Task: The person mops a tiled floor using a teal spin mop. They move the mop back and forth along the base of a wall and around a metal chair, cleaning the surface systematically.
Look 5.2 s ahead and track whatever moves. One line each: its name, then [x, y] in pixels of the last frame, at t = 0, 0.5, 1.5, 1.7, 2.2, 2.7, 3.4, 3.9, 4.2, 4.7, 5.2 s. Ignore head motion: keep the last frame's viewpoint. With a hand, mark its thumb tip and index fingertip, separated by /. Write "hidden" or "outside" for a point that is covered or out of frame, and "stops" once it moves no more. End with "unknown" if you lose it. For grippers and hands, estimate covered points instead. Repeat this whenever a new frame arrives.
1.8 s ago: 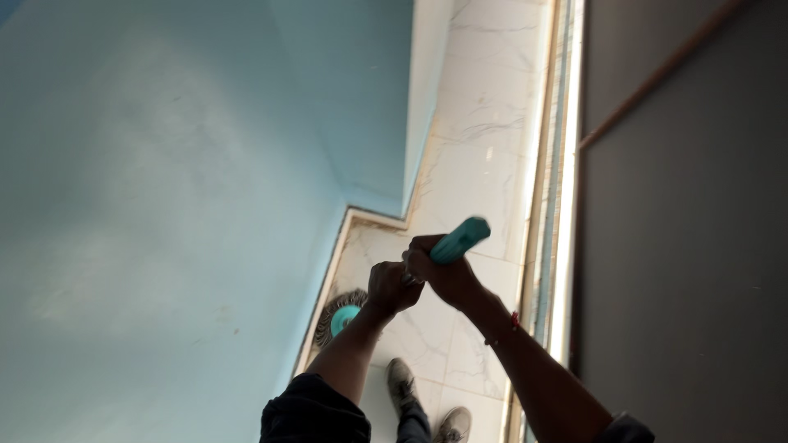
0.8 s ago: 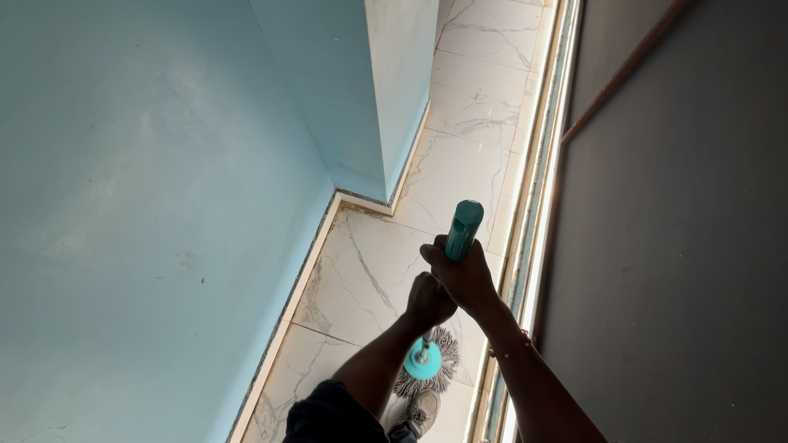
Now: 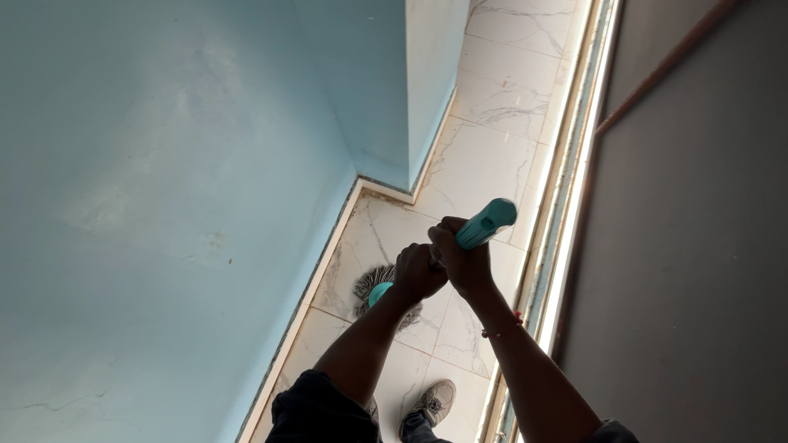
teal spin mop: [472, 234] [491, 242] [545, 292] [568, 327] [589, 362] [590, 357] [527, 263] [473, 227] [458, 210] [448, 160] [391, 149]
left hand: [451, 260]/[436, 267] [446, 279]/[449, 275] [513, 316]/[503, 309] [530, 328]/[519, 325] [551, 379]/[539, 373] [547, 360]/[537, 362] [494, 299]/[481, 298] [454, 281]/[443, 282] [449, 232]/[444, 224] [428, 175]/[422, 182] [382, 205]/[372, 208]
right hand: [432, 231]/[446, 250] [455, 238]/[455, 251] [505, 293]/[515, 321] [526, 319]/[534, 348] [551, 357]/[554, 385] [547, 344]/[555, 376] [484, 259]/[501, 281] [438, 223]/[454, 241] [423, 194]/[436, 211] [413, 138]/[420, 158] [350, 151]/[365, 164]

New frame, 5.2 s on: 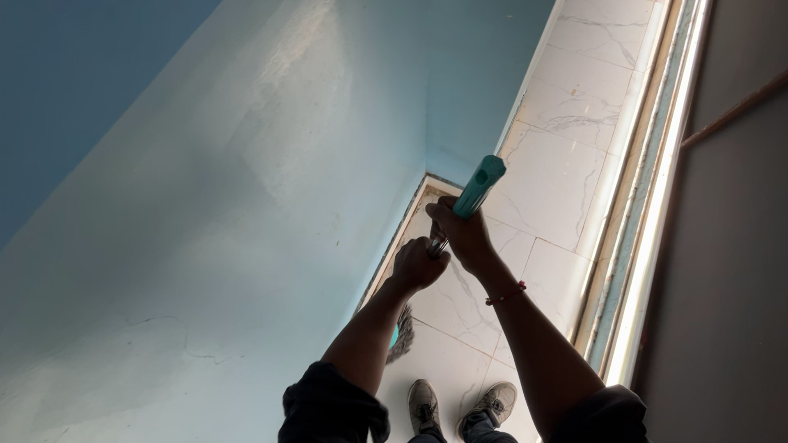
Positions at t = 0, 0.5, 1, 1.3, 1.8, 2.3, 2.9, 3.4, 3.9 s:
teal spin mop: [468, 203] [477, 244] [461, 239] [479, 236] [484, 269] [485, 243] [457, 277] [493, 263] [500, 278]
left hand: [444, 256]/[431, 256] [443, 277]/[439, 275] [451, 260]/[443, 260] [462, 274]/[454, 276] [470, 275]/[462, 272] [451, 292]/[440, 290] [443, 287]/[435, 286] [480, 302]/[469, 304] [493, 288]/[483, 280]
right hand: [429, 208]/[446, 226] [437, 241]/[451, 264] [428, 234]/[437, 253] [444, 235]/[464, 254] [450, 253]/[462, 277] [448, 246]/[462, 266] [429, 273]/[443, 292] [461, 269]/[481, 290] [475, 273]/[491, 294]

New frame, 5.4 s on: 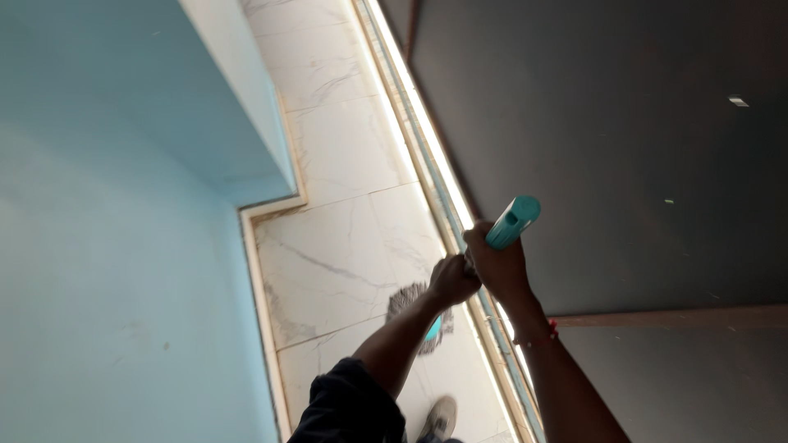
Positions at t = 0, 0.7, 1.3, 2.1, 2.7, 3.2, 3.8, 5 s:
teal spin mop: [501, 234] [513, 258] [535, 265] [486, 258] [445, 248] [409, 276] [326, 283] [306, 225]
left hand: [479, 275]/[471, 276] [482, 278]/[477, 277] [512, 297]/[507, 297] [473, 278]/[464, 276] [437, 286]/[429, 287] [398, 288]/[390, 296] [355, 312]/[347, 321] [333, 274]/[329, 279]
right hand: [467, 236]/[475, 252] [481, 240]/[487, 258] [504, 261]/[513, 278] [455, 252]/[462, 265] [403, 256]/[414, 274] [359, 284]/[374, 302] [278, 323]/[300, 331] [262, 255]/[278, 259]

